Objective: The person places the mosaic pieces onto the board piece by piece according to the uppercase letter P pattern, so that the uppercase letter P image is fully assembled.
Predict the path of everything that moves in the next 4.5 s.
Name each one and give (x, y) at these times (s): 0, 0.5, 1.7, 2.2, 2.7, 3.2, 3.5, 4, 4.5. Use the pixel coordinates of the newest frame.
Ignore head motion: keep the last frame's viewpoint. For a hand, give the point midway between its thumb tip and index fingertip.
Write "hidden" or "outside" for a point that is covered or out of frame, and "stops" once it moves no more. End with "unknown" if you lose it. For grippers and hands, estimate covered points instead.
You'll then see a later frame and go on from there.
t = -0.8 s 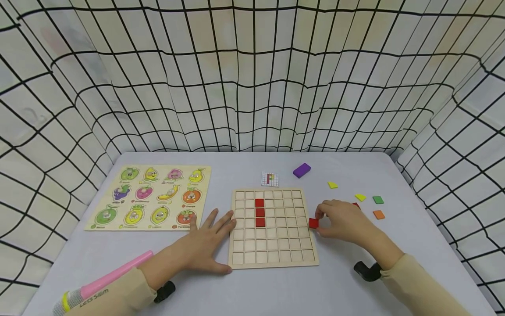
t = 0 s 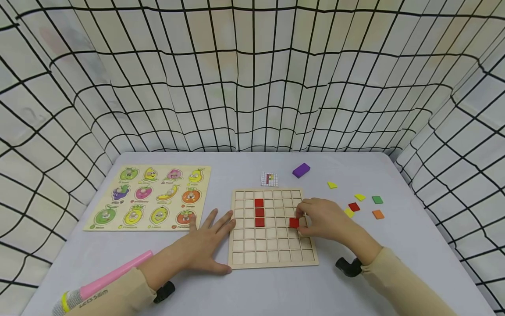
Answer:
red square mosaic tile: (294, 223) (285, 224) (264, 233) stops
right hand: (288, 225) (280, 226) (259, 231) (252, 232) (255, 229) (264, 225) (271, 222) (281, 222) (291, 220)

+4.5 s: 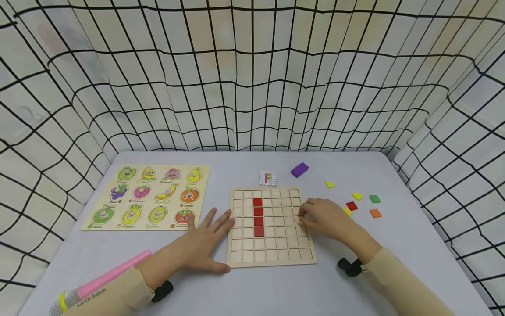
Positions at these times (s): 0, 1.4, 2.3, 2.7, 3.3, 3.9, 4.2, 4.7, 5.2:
red square mosaic tile: (352, 206) hidden (359, 220) (348, 223) (329, 220) (311, 218) (304, 218) (295, 223) (280, 231)
right hand: (290, 219) (333, 212) (343, 220) (334, 225) (314, 223) (297, 220) (290, 222) (278, 226) (265, 233)

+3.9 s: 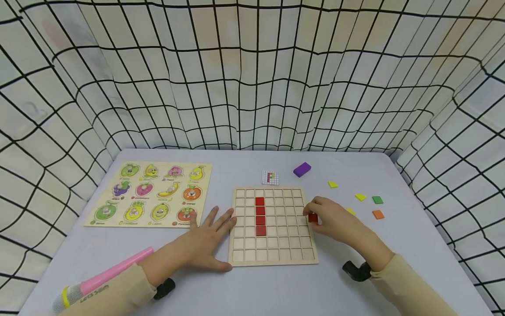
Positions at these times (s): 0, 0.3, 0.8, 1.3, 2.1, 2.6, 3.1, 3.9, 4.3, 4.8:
red square mosaic tile: (313, 218) (307, 218) (297, 222) (282, 230) (262, 241) stops
right hand: (300, 220) (292, 221) (281, 225) (267, 232) (248, 242) (246, 243) (249, 241) (272, 228) (286, 225) (303, 220)

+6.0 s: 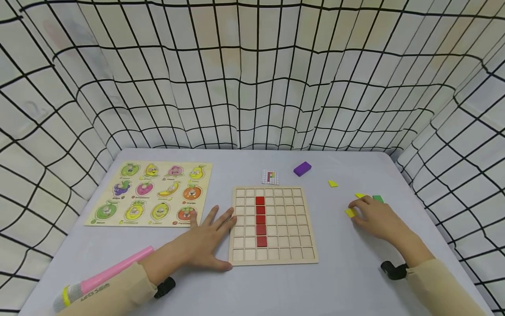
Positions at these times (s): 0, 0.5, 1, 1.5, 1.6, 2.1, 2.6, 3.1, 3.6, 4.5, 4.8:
orange square mosaic tile: (378, 213) (378, 213) (379, 216) (375, 215) (374, 214) (364, 213) (350, 211) (337, 210) (323, 208) (296, 202) (286, 201)
right hand: (340, 213) (359, 214) (369, 217) (364, 216) (363, 216) (354, 213) (341, 211) (327, 209) (314, 207) (285, 201) (276, 200)

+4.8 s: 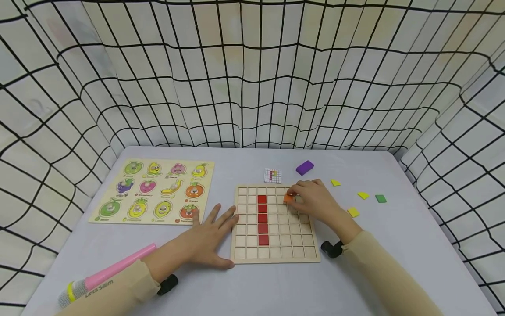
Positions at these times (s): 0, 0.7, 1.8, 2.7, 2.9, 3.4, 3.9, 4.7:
orange square mosaic tile: (288, 200) (273, 199) stops
right hand: (278, 199) (264, 198) (287, 198) (331, 205) (339, 205) (349, 205) (355, 202) (368, 200)

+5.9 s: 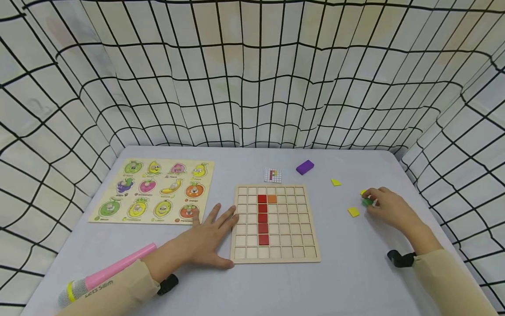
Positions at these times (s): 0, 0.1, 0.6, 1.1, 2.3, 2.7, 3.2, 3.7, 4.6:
green square mosaic tile: (367, 202) (364, 202) (348, 200) (336, 201) (294, 207) (284, 213) (274, 215) stops
right hand: (355, 202) (352, 202) (336, 201) (324, 202) (283, 208) (272, 213) (264, 214) (261, 216) (287, 206)

